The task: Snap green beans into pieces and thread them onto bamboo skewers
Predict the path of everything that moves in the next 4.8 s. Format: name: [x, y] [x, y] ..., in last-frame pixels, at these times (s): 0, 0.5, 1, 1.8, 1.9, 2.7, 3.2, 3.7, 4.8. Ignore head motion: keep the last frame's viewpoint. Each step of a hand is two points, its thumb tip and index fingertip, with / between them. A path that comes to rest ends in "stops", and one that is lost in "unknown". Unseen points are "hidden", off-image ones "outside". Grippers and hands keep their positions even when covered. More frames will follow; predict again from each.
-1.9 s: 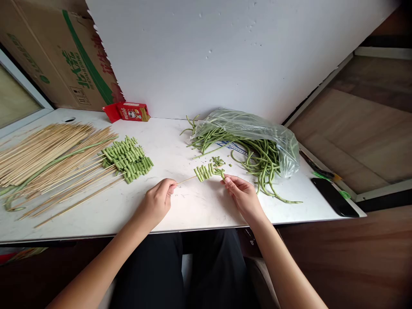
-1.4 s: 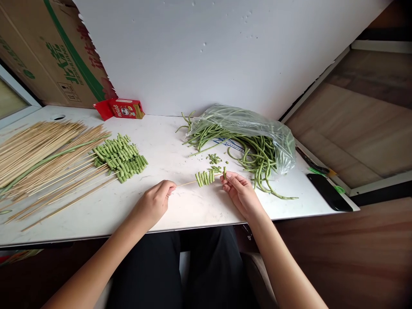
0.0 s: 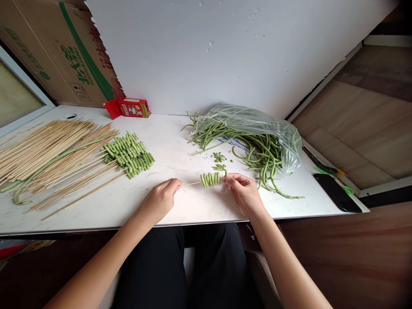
bamboo skewer with green bean pieces: [202, 182] [198, 174] [197, 170] [200, 175] [201, 177] [202, 178] stops
green bean piece: [226, 173] [216, 169] [215, 164] hidden hidden hidden hidden hidden hidden
left hand: [170, 189]/[179, 192] [166, 188]/[178, 186] [168, 183]/[177, 184] [170, 187]/[180, 186] stops
right hand: [226, 176]/[225, 179] [225, 174]/[222, 173] [221, 169]/[220, 169] [234, 172]/[231, 173] [236, 172]/[232, 173] [233, 172]/[228, 174] [232, 173]/[228, 175] [230, 175]/[227, 177] [230, 174]/[228, 179]

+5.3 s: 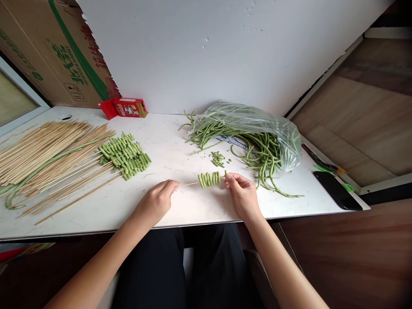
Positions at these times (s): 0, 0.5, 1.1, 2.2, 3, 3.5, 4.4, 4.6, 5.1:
bamboo skewer with green bean pieces: [200, 182] [201, 184] [193, 169] [193, 171] [199, 179] stops
green bean piece: hidden hidden hidden [239, 163] [228, 171] [227, 172] [226, 174] stops
left hand: [164, 191]/[178, 191] [165, 193]/[178, 193] [165, 182]/[172, 182] [168, 182]/[173, 182] [167, 187]/[177, 187] [166, 187]/[177, 187] [164, 190]/[176, 188] stops
right hand: [227, 176]/[225, 180] [224, 177]/[223, 181] [224, 173]/[222, 171] [239, 166]/[237, 165] [231, 173]/[226, 174] [229, 174]/[225, 174] [228, 176]/[225, 177] [226, 176]/[225, 178] [225, 178]/[224, 180]

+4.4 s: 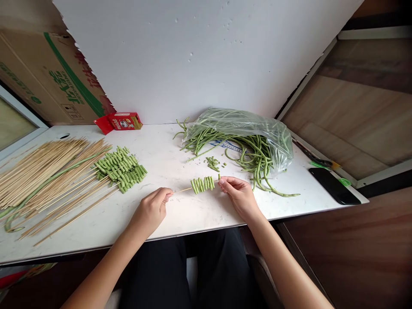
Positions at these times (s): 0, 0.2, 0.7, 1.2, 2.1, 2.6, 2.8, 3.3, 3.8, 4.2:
bamboo skewer with green bean pieces: [192, 188] [193, 188] [192, 189] [192, 190] [194, 192] [194, 189] [192, 187] [141, 168] [110, 178] [109, 181]
green bean piece: [219, 179] [219, 179] [218, 180] [216, 181] [216, 185] [216, 181] [214, 180] [165, 155] hidden hidden
left hand: [160, 199]/[172, 197] [159, 200]/[172, 197] [158, 201]/[171, 199] [158, 200]/[171, 198] [160, 202]/[172, 202] [159, 201]/[172, 198] [160, 200]/[172, 198] [114, 184]/[121, 185] [93, 188]/[101, 187] [91, 195]/[99, 195]
right hand: [220, 180]/[219, 182] [219, 181]/[218, 182] [217, 183]/[217, 185] [217, 183]/[217, 184] [216, 186]/[217, 187] [213, 190]/[214, 176] [213, 190]/[214, 174] [223, 178]/[216, 175] [217, 182]/[214, 179] [217, 181]/[214, 181]

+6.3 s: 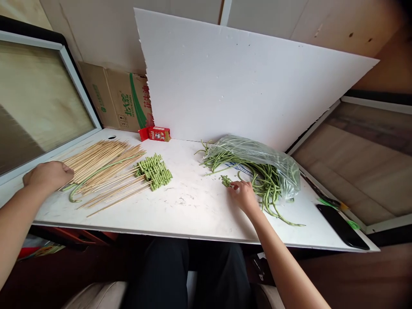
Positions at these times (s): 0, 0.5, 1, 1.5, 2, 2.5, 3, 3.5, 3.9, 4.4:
bamboo skewer: hidden hidden [110, 128] [183, 174] [199, 198] [202, 202] stops
green bean piece: hidden hidden [222, 193] [236, 195] [236, 194] [236, 195] [235, 195] stops
right hand: [229, 186]/[229, 186] [226, 187]/[226, 188] [224, 193]/[222, 193] [236, 198]/[236, 196] [237, 197]/[233, 196] [238, 196]/[235, 196] [237, 196]/[234, 196] [235, 198]/[232, 197] stops

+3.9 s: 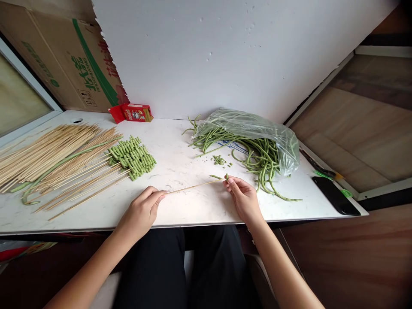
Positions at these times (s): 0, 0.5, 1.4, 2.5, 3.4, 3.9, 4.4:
left hand: [160, 196]/[169, 193] [161, 197]/[168, 194] [156, 198]/[169, 194] [153, 200]/[168, 195] [151, 202]/[167, 197] [148, 204]/[164, 202] [148, 203]/[161, 201]
right hand: [229, 180]/[225, 179] [229, 180]/[224, 180] [227, 182]/[225, 182] [224, 184]/[223, 184] [224, 186]/[223, 187] [225, 189]/[224, 187] [228, 185]/[227, 186]

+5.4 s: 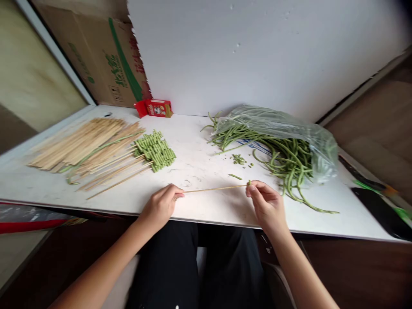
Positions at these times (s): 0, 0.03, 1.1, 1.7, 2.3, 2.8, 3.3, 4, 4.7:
green bean piece: [249, 184] [250, 184] [247, 185] [244, 186] [240, 190] [233, 192] [223, 191] [215, 192] [214, 193]
right hand: [249, 187]/[247, 187] [249, 187]/[247, 187] [248, 186]/[245, 188] [244, 190]/[242, 187] [240, 191]/[239, 190] [233, 195]/[232, 194] [224, 193]/[224, 193] [215, 195]/[215, 193] [214, 194]/[214, 193]

